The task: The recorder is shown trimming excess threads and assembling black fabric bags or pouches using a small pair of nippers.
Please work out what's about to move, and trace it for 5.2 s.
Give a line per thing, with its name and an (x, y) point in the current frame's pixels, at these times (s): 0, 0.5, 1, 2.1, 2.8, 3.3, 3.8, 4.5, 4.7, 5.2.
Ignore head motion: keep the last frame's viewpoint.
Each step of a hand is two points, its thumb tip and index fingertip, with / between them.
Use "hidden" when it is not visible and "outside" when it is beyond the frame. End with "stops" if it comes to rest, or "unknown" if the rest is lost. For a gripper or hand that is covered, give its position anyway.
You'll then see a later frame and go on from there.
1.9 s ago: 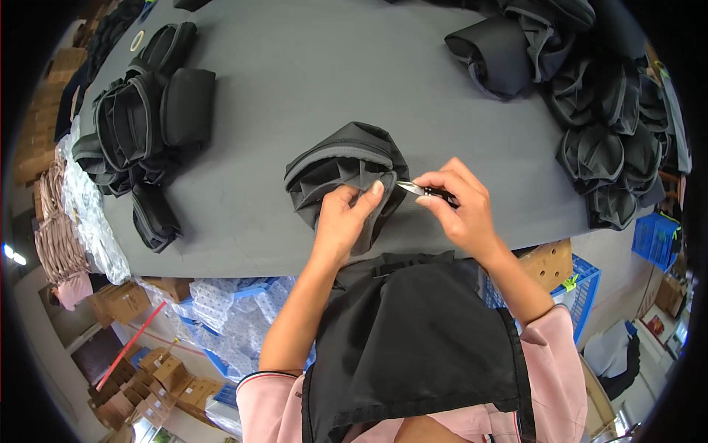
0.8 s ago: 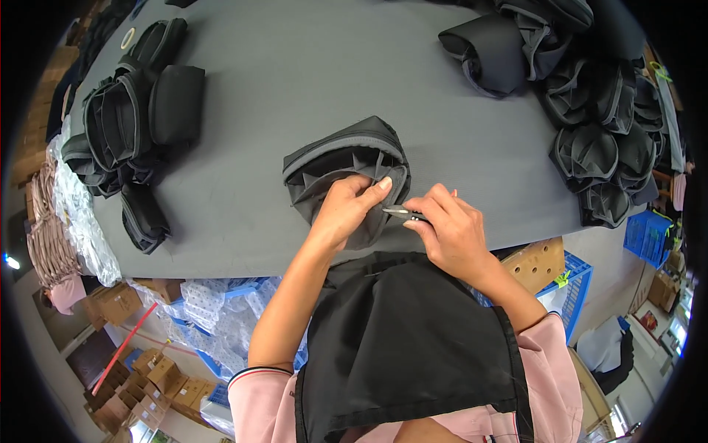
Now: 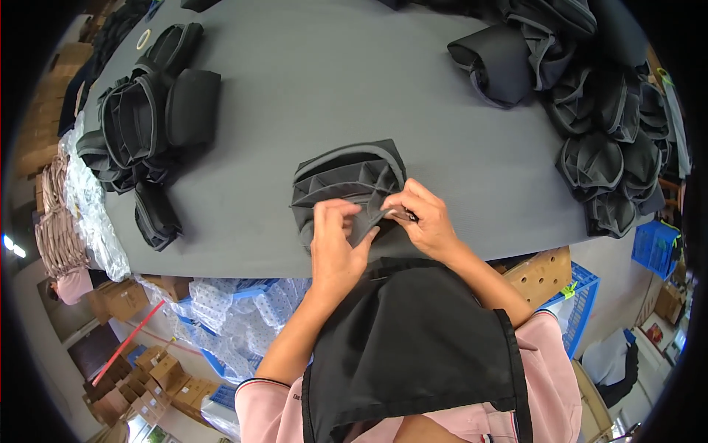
black thread nippers with orange cord: (403, 214) (414, 215) (409, 247) (411, 239) (410, 240) (427, 217) (400, 178) (422, 213) (415, 221) (419, 219)
black fabric pouch with gray lining: (350, 194) (350, 221) (352, 223) (354, 232) (341, 223) (331, 216) (332, 200) (344, 210) stops
left hand: (378, 232)/(363, 208) (391, 258)/(390, 241) (398, 261)/(382, 244) (373, 249)/(383, 240) unknown
right hand: (388, 215)/(389, 204) (405, 220)/(410, 214) (417, 253)/(414, 239) (411, 250)/(407, 234) (409, 249)/(407, 233) (409, 231)/(413, 214) (385, 183)/(390, 180) (413, 213)/(414, 199) (417, 227)/(416, 211) (414, 226)/(418, 212)

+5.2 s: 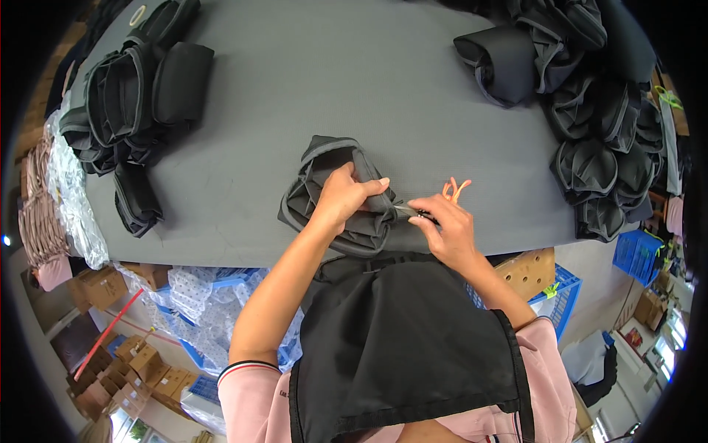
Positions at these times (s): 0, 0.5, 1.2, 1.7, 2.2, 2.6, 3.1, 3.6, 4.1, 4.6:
black thread nippers with orange cord: (416, 212) (403, 179) (406, 177) (403, 194) (400, 189) (397, 188) (400, 190) (398, 189) (401, 193) (402, 171)
left hand: (384, 180)/(371, 181) (379, 203)/(358, 191) (372, 178)/(358, 185) (374, 184)/(359, 188) (373, 181)/(359, 184) (375, 181)/(361, 183) (374, 180)/(360, 182) (377, 180)/(360, 182) (374, 180)/(361, 181) (389, 206)/(377, 200)
right hand: (410, 219)/(415, 205) (385, 189)/(393, 189) (386, 187)/(386, 178) (413, 199)/(408, 185) (422, 193)/(402, 183) (418, 190)/(401, 182) (417, 193)/(405, 184) (419, 193)/(402, 184) (412, 199)/(404, 185) (387, 187)/(399, 171)

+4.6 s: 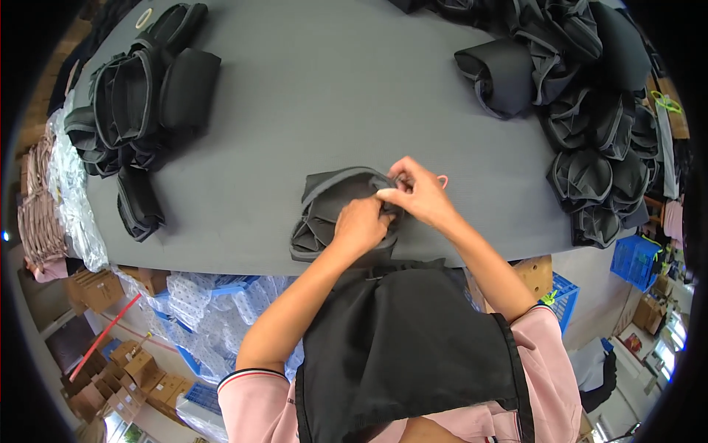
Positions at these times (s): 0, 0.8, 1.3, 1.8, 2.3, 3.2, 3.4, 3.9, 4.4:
black thread nippers with orange cord: (404, 182) (439, 190) (422, 218) (428, 226) (434, 228) (415, 221) (421, 243) (412, 246) (412, 245)
black fabric pouch with gray lining: (345, 215) (350, 227) (372, 245) stops
left hand: (391, 215)/(379, 209) (395, 220)/(378, 211) (399, 237)/(383, 233) (404, 256)/(397, 244) (403, 264)/(392, 252) (391, 238)/(391, 224) (374, 218)/(379, 209) stops
right hand: (389, 197)/(401, 182) (417, 197)/(425, 186) (423, 226)/(424, 208) (431, 235)/(427, 216) (443, 235)/(435, 218) (428, 229)/(426, 216) (423, 245)/(425, 231) (411, 253)/(415, 236) (413, 250)/(416, 236)

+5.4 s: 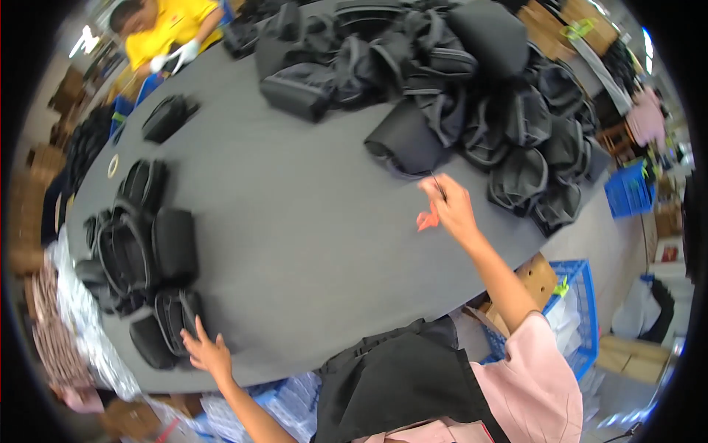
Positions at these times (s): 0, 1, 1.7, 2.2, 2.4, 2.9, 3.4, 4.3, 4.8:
black thread nippers with orange cord: (440, 190) (397, 240) (361, 271) (357, 295) (362, 299) (349, 301) (349, 304) (362, 297) (356, 314)
black fabric pouch with gray lining: (441, 112) (334, 262) (305, 301) (295, 308) (290, 306) (293, 307) (296, 306) (301, 301) (303, 300)
left hand: (216, 340)/(193, 320) (361, 297)/(347, 282) (352, 325)/(330, 311) (335, 314)/(328, 315) (326, 313)/(317, 303) (332, 312)/(323, 303) (335, 311)/(326, 302) (331, 297)/(327, 304) (333, 293)/(330, 303)
right hand: (426, 187)/(428, 189) (383, 245)/(376, 244) (344, 283)/(350, 280) (343, 306)/(343, 305) (354, 307)/(350, 292) (350, 309)/(343, 293) (357, 309)/(344, 296) (363, 302)/(359, 290) (360, 318)/(358, 307)

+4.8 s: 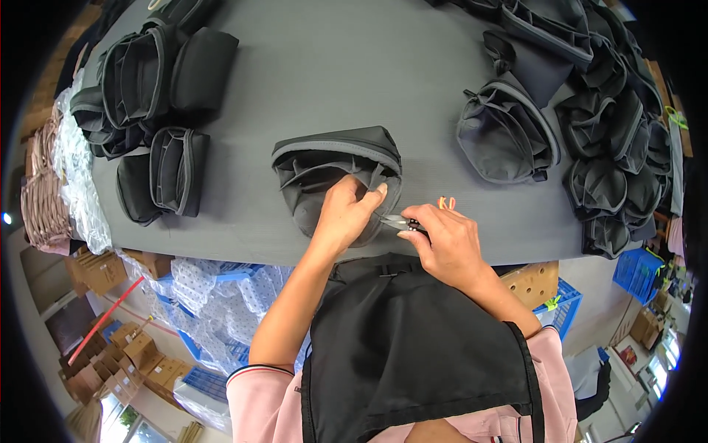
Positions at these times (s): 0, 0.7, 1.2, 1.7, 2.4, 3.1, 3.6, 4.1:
black thread nippers with orange cord: (405, 223) (410, 201) (406, 210) (436, 216) (427, 226) (431, 224) (424, 224) (420, 189)
black fabric pouch with gray lining: (337, 182) (339, 177) (347, 192) (349, 195) (362, 193) (363, 218) (362, 221) (352, 193)
left hand: (382, 186)/(368, 197) (384, 192)/(369, 200) (372, 232)/(369, 216) (396, 233)/(393, 217) (403, 233)/(399, 215) (395, 230)/(400, 247) (393, 237)/(402, 238) (372, 166)/(375, 162)
right hand: (407, 230)/(412, 216) (393, 212)/(394, 197) (395, 224)/(394, 214) (428, 225)/(433, 205) (430, 235)/(434, 217) (427, 233)/(426, 215) (428, 229)/(424, 215) (398, 191)/(411, 175)

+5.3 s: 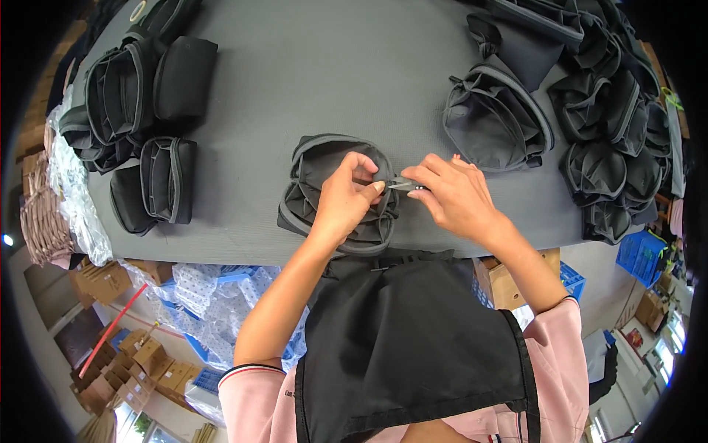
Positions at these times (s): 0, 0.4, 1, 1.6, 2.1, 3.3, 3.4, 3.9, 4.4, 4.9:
black thread nippers with orange cord: (406, 185) (411, 183) (412, 184) (409, 187) (412, 186) hidden hidden (386, 181) (405, 200) (399, 207)
black fabric pouch with gray lining: (337, 194) (338, 195) (338, 193) (341, 195) (343, 193) (323, 198) (327, 190) (316, 199) (328, 199) (327, 198)
left hand: (381, 185)/(372, 172) (376, 186)/(367, 185) (376, 182)/(374, 171) (373, 184)/(367, 182) (389, 206)/(385, 204) (357, 186)/(342, 181) (353, 179)/(337, 173) (353, 186)/(338, 172) (370, 196)/(355, 175) (366, 190)/(358, 172)
right hand: (418, 192)/(413, 173) (419, 188)/(412, 172) (418, 191)/(415, 173) (417, 193)/(413, 175) (415, 194)/(415, 176) (364, 184)/(366, 174) (370, 180)/(371, 172) (366, 200)/(365, 193) (406, 210)/(406, 191) (409, 213)/(404, 198)

